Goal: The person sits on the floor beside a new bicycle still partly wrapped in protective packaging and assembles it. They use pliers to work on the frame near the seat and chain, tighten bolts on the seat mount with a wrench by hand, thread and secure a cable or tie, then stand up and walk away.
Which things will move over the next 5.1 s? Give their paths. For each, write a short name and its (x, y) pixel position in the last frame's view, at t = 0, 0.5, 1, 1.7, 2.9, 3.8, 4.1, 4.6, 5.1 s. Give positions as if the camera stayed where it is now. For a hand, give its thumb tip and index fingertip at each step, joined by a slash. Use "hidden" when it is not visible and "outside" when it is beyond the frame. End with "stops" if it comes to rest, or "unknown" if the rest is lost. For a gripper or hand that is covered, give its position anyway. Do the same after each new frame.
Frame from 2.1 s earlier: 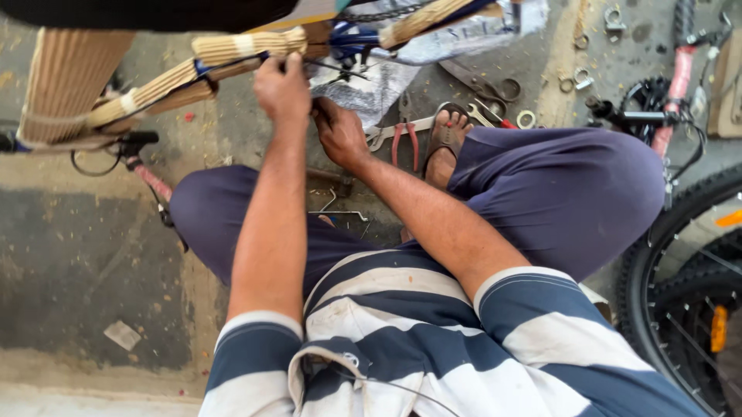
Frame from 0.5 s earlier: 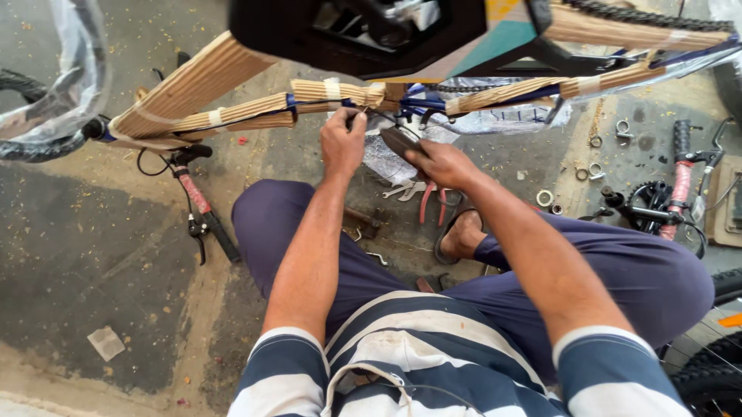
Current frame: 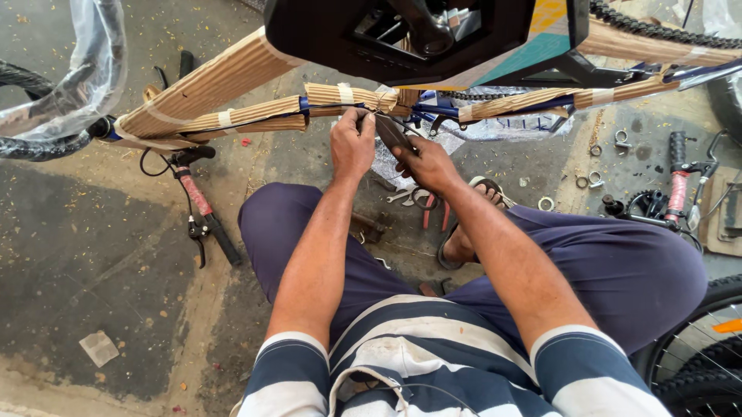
large dark metal shears: (400, 145) (399, 139) (394, 131) (388, 125) (393, 122) (391, 138) (391, 140) (390, 131) (396, 163)
left hand: (372, 109)/(371, 112) (370, 107)/(368, 111) (376, 115)/(374, 116) (372, 118)/(370, 121) (390, 98)/(379, 113) (364, 103)/(367, 113) stops
right hand: (388, 143)/(394, 148) (386, 142)/(394, 144) (378, 137)/(391, 125) (374, 132)/(397, 118) (382, 116)/(388, 109) (370, 114)/(361, 122) (393, 100)/(367, 127) (393, 86)/(368, 120) (367, 139)/(361, 128)

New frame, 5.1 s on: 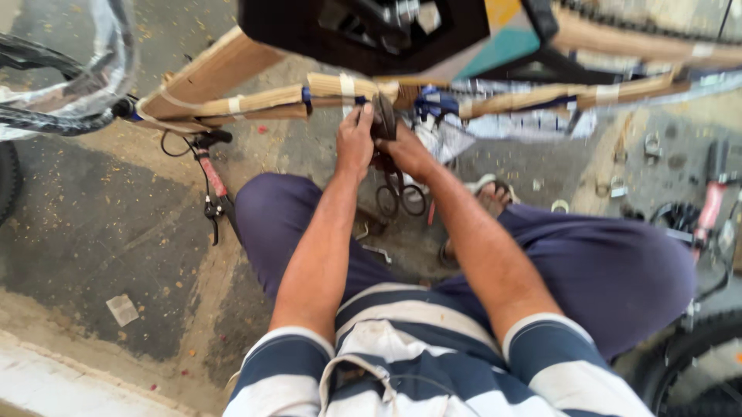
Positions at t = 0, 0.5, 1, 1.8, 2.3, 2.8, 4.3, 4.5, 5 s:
large dark metal shears: (391, 156) (395, 160) (392, 153) (388, 133) (387, 199) (402, 224) (397, 228) stops
left hand: (370, 98)/(379, 108) (360, 95)/(373, 108) (360, 93)/(375, 108) (360, 89)/(374, 91) (273, 113)/(294, 125) (7, 306)/(24, 310) (284, 133)/(230, 86) (344, 73)/outside (329, 75)/(272, 8)
right hand: (365, 131)/(362, 120) (393, 197)/(391, 166) (371, 185)/(360, 159) (388, 125)/(365, 157) (363, 226)/(385, 163) (395, 243)/(415, 213) (419, 207)/(423, 166) (407, 226)/(403, 188) (412, 219)/(410, 182)

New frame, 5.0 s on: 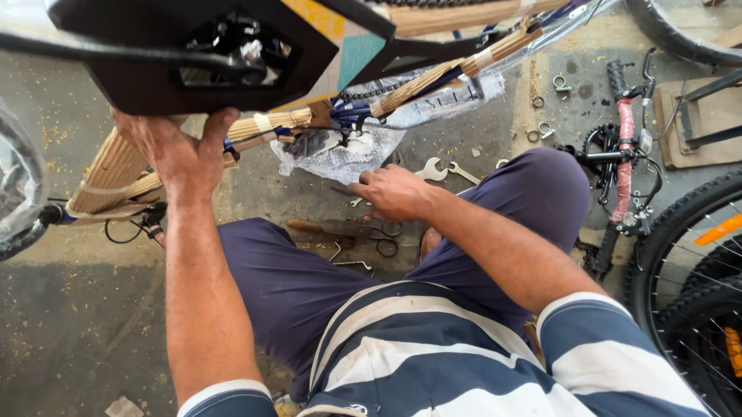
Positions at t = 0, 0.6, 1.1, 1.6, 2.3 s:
left hand: (237, 117)/(161, 74) (243, 131)/(184, 93) (249, 126)/(191, 98) (253, 369)/(196, 360) outside
right hand: (368, 220)/(354, 187) (477, 199)/(478, 160) (480, 157)/(461, 145) (522, 166)/(506, 137) (450, 14)/outside

